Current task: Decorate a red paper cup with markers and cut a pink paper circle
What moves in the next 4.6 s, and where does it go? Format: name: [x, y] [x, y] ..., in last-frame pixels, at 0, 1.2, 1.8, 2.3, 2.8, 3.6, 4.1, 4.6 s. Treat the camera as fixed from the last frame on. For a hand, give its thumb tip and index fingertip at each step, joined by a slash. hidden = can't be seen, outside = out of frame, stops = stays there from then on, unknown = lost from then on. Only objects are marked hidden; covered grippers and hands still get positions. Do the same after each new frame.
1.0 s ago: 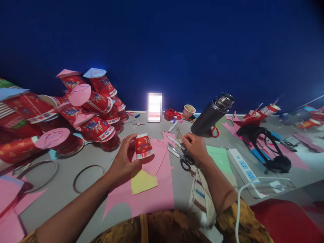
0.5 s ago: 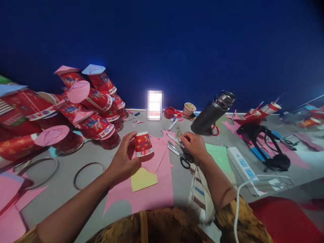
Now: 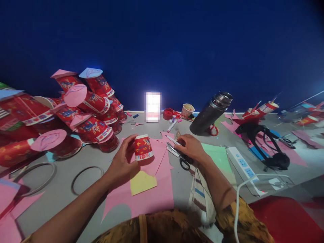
red patterned paper cup: [143, 147] [148, 151] [147, 153] [141, 148] [140, 146] [145, 148] [105, 183] [121, 172]
white marker with blue tip: [173, 141] [157, 140] [167, 140] [175, 140] stops
left hand: [142, 160]/[138, 137] [147, 163]/[141, 143] [152, 162]/[142, 140] [149, 158]/[136, 138] [148, 158]/[136, 136] [148, 163]/[140, 139] [106, 200]/[94, 169] unknown
right hand: [175, 145]/[178, 144] [156, 160]/[159, 150] [168, 144]/[166, 141] [180, 139]/[179, 141] [202, 134]/[200, 137] [193, 151]/[193, 155] [182, 152]/[181, 155] [150, 197]/[148, 171]

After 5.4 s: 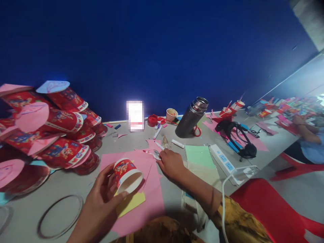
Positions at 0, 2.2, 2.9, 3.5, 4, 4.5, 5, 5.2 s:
red patterned paper cup: [128, 175] [125, 158] [125, 161] [126, 163] stops
white marker with red tip: hidden [162, 113] [153, 159] [152, 164] stops
left hand: [128, 187]/[117, 167] [132, 158]/[115, 151] [134, 167]/[120, 150] [133, 170]/[124, 150] stops
right hand: [158, 162]/[160, 159] [163, 105]/[165, 111] [150, 158]/[149, 159] [146, 166]/[145, 167] [145, 167]/[144, 168] [145, 167]/[144, 169] [146, 166]/[145, 167] [147, 166]/[146, 166]

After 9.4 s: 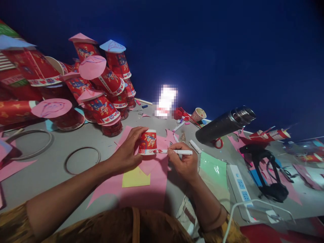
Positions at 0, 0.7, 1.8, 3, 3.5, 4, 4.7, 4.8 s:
white marker with red tip: [173, 151] [173, 151] [171, 153] [178, 141] [177, 143] [175, 149] [173, 154] [173, 154]
left hand: [148, 152]/[150, 130] [149, 153]/[150, 131] [150, 153]/[151, 131] [148, 151]/[146, 128] [153, 151]/[148, 131] [150, 163]/[148, 133] [150, 166]/[144, 132] [151, 165]/[145, 132]
right hand: [168, 150]/[168, 153] [168, 149]/[167, 152] [166, 151]/[165, 155] [175, 141]/[174, 141] [174, 140]/[174, 144] [170, 147]/[169, 149] [167, 154]/[166, 155] [166, 154]/[166, 155]

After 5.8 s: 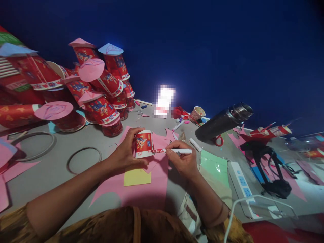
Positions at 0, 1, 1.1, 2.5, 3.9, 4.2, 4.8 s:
white marker with red tip: [173, 151] [172, 153] [173, 153] [171, 158] [177, 156] [175, 157] [178, 155]
right hand: [167, 150]/[166, 153] [166, 152]/[166, 156] [166, 152]/[167, 155] [165, 157]/[165, 160] [170, 156]/[170, 158] [168, 157]/[168, 159] [171, 154]/[171, 156]

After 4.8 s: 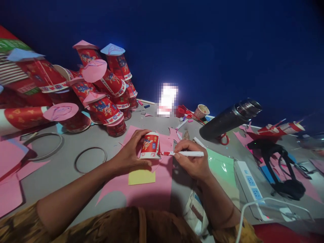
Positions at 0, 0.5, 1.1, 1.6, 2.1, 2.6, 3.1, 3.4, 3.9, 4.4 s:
white marker with red tip: [182, 154] [180, 156] [181, 156] [184, 151] [173, 154] [168, 162] [181, 155] [176, 155] stops
left hand: [156, 167]/[152, 132] [156, 168]/[153, 133] [156, 168]/[153, 134] [155, 166]/[153, 133] [157, 164]/[147, 132] [154, 160]/[151, 129] [154, 155]/[152, 130] stops
right hand: [175, 153]/[175, 155] [173, 156]/[174, 159] [174, 155]/[174, 159] [176, 149]/[176, 150] [163, 154]/[163, 150] [163, 158]/[158, 156] [172, 154]/[167, 153] [171, 153]/[167, 155] [167, 154]/[164, 156] [169, 153]/[166, 156]

